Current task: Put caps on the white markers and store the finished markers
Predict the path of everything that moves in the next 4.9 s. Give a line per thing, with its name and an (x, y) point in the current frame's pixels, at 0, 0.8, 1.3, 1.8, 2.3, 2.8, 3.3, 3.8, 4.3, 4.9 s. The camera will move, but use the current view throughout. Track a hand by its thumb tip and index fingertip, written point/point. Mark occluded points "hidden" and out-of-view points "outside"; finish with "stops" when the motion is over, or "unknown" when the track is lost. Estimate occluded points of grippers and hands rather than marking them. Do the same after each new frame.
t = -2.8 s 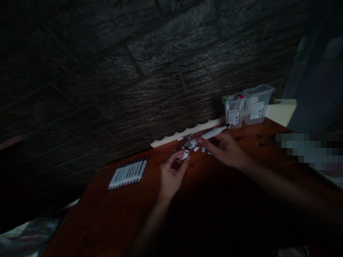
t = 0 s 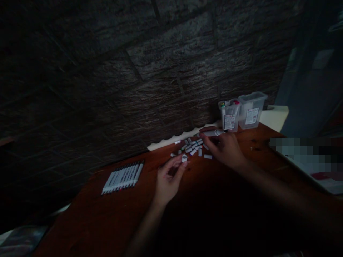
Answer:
white marker with yellow ink: (213, 133) (213, 133) (216, 127) (215, 128) (213, 129) (210, 132) (213, 127) (197, 166) (194, 172) (194, 172)
white marker cap: (184, 158) (183, 157) (163, 152) (182, 161) (184, 159) (182, 162) (167, 153) (169, 152) (173, 155) (174, 156)
left hand: (187, 165)/(186, 156) (187, 165)/(186, 154) (167, 154)/(162, 151) (184, 164)/(183, 159) (187, 166)/(182, 158) (185, 169)/(180, 161) (170, 159)/(166, 152) (171, 158)/(167, 152) (176, 160)/(172, 155) (176, 163)/(173, 155)
right hand: (202, 136)/(200, 140) (202, 137)/(204, 142) (205, 134)/(209, 141) (206, 133)/(206, 139) (204, 135)/(203, 140) (202, 137)/(203, 144) (206, 131)/(211, 141) (195, 162)/(185, 163) unknown

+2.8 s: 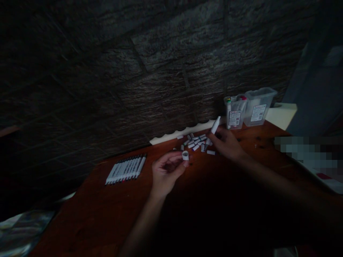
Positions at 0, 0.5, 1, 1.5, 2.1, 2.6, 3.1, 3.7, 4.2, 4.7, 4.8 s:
white marker with yellow ink: (215, 126) (218, 122) (200, 160) (196, 166) stops
white marker cap: (185, 156) (171, 146) (172, 146) (176, 148) (178, 149) (183, 151) (182, 152) (183, 152) (184, 152) (177, 148) (182, 151)
left hand: (188, 163)/(184, 154) (174, 152)/(169, 145) (174, 152)/(170, 145) (179, 154)/(175, 148) (180, 157)/(176, 148) (183, 160)/(183, 150) (183, 160)/(183, 149) (184, 160)/(184, 151) (184, 159)/(183, 150) (180, 154)/(178, 148) (183, 155)/(181, 149)
right hand: (206, 132)/(206, 139) (210, 125)/(215, 136) (198, 156)/(187, 157) unknown

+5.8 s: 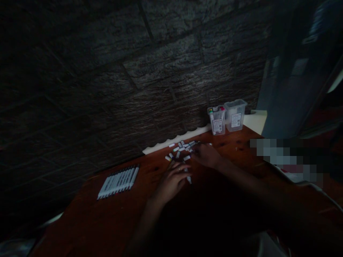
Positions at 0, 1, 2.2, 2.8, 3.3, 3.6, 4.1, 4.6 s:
white marker with yellow ink: (187, 176) (179, 161) (179, 228) (177, 222) (184, 199) (192, 173) (176, 155) (178, 157)
white marker cap: hidden hidden hidden hidden hidden hidden (193, 136) (186, 151)
left hand: (185, 178)/(195, 175) (179, 169)/(180, 160) (189, 243)/(182, 201) (168, 238)/(174, 216) (181, 209)/(181, 194) (189, 177)/(192, 168) (174, 163)/(177, 153) (176, 164)/(179, 154)
right hand: (193, 153)/(193, 155) (185, 154)/(180, 149) (190, 146)/(190, 148) (193, 139)/(191, 143) outside unknown

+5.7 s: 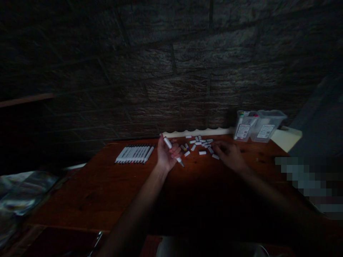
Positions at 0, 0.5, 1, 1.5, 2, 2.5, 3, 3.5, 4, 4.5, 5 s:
white marker with yellow ink: (174, 152) (181, 143) (187, 140) (197, 153) (199, 153) (190, 150) (175, 151) (197, 150) (200, 146) (264, 113) (265, 115)
white marker cap: (167, 141) (172, 132) (191, 150) (191, 154) (190, 158) (190, 162) (185, 161) (186, 154) (188, 147) hidden hidden
white cap with yellow end: hidden hidden hidden (214, 139) (208, 146) (190, 137) (166, 143) (202, 143) (210, 144) hidden hidden
left hand: (164, 134)/(174, 141) (179, 137)/(180, 133) (188, 145)/(189, 142) (200, 161)/(201, 154) (200, 157)/(203, 155) (191, 144)/(195, 149) (160, 135)/(171, 152) (196, 152)/(199, 154) (195, 149)/(193, 144) (192, 147)/(191, 144) (192, 147)/(191, 144)
right hand: (215, 145)/(211, 145) (229, 141)/(225, 139) (228, 146)/(227, 148) (221, 140)/(217, 136) (217, 147)/(211, 142) (227, 133)/(223, 133) (224, 135)/(220, 141) (220, 138)/(217, 140) (216, 144)/(213, 142) (265, 121)/(270, 120) (273, 119)/(271, 113)

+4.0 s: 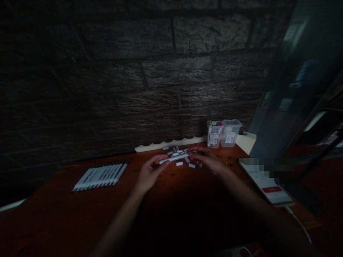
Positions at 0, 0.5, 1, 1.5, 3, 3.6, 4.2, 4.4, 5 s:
white marker with yellow ink: (174, 158) (225, 124) (226, 125) (218, 131) (209, 135) stops
white cap with yellow end: (186, 155) hidden hidden hidden (210, 127) stops
white marker with green ink: hidden hidden hidden hidden (156, 164) (157, 168) (157, 174) (156, 171) (156, 169)
left hand: (170, 163)/(169, 158) (167, 160)/(167, 157) (167, 160)/(167, 157) (166, 160)/(166, 156) (155, 159)/(156, 152) (155, 165)/(154, 158) (154, 171)/(156, 161) (153, 168)/(155, 158) (153, 160)/(152, 158)
right hand: (189, 155)/(186, 154) (226, 131)/(230, 129) (230, 129)/(230, 124) (219, 132)/(224, 119) (196, 155)/(194, 158) stops

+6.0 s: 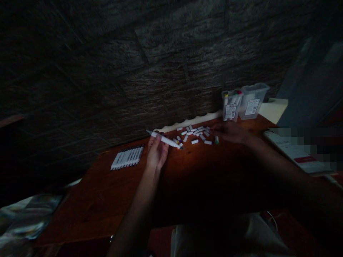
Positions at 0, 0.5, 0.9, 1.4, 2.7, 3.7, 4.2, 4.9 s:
white marker with green ink: (165, 139) (160, 139) (159, 138) (163, 140) (180, 153) (189, 154) (189, 152) (161, 145)
white cap with green end: (217, 141) (216, 141) (206, 136) (204, 138) (204, 133) (197, 140) (194, 141) (152, 138)
left hand: (160, 134)/(157, 134) (153, 134)/(152, 135) (153, 134)/(152, 134) (159, 138)/(157, 134) (182, 146)/(182, 142) (192, 153)/(193, 145) (190, 152)/(193, 141) (141, 132)/(158, 149)
right hand: (212, 134)/(210, 134) (215, 144)/(212, 141) (209, 140)/(203, 137) (207, 143)/(202, 137) (207, 135)/(203, 130) (202, 139)/(197, 135) (201, 134)/(195, 126) (206, 130)/(204, 131)

